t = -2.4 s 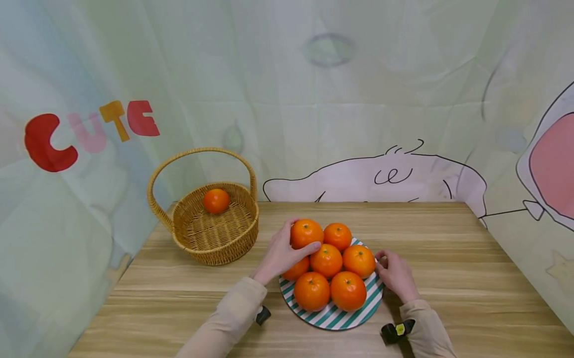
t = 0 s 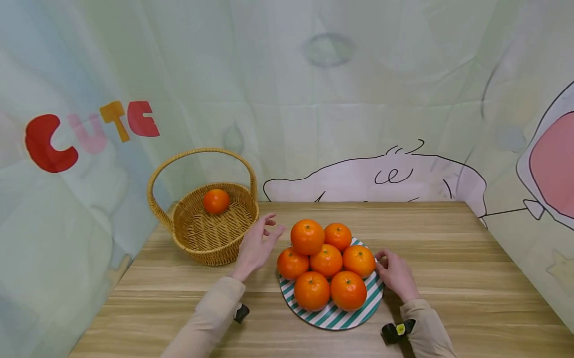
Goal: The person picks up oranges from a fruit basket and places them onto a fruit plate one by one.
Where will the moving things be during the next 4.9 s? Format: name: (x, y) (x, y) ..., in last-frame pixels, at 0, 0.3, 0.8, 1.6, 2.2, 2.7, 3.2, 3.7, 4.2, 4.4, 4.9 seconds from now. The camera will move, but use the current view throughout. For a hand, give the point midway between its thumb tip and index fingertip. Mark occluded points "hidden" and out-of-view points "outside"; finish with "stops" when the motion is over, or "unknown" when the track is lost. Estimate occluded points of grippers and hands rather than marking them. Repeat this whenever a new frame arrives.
orange: (216, 201) (216, 201) (216, 201) (216, 201) (216, 201) (218, 201) (218, 201) (220, 203) (225, 217) (226, 220) (223, 213)
left hand: (270, 218) (262, 216) (247, 206) (215, 189) (206, 200) (206, 204) (211, 202) (214, 200) (222, 215) (222, 218) (217, 209)

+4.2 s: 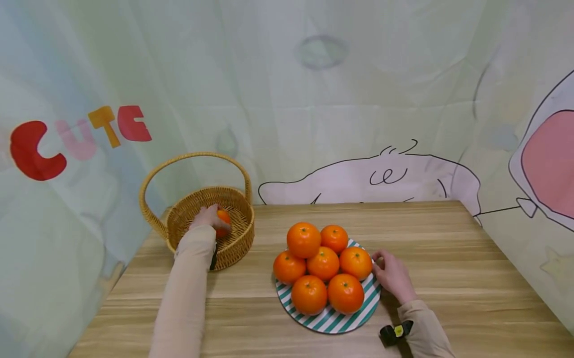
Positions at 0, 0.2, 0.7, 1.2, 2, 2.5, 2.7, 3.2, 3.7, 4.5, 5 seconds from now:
orange: (220, 222) (220, 224) (217, 217) (219, 207) (235, 210) (251, 212) (261, 215) (287, 227) (311, 235) (335, 249) (341, 257)
left hand: (217, 219) (217, 223) (212, 213) (210, 200) (226, 201) (243, 203) (254, 207) (282, 221) (309, 230) (329, 246) (334, 253)

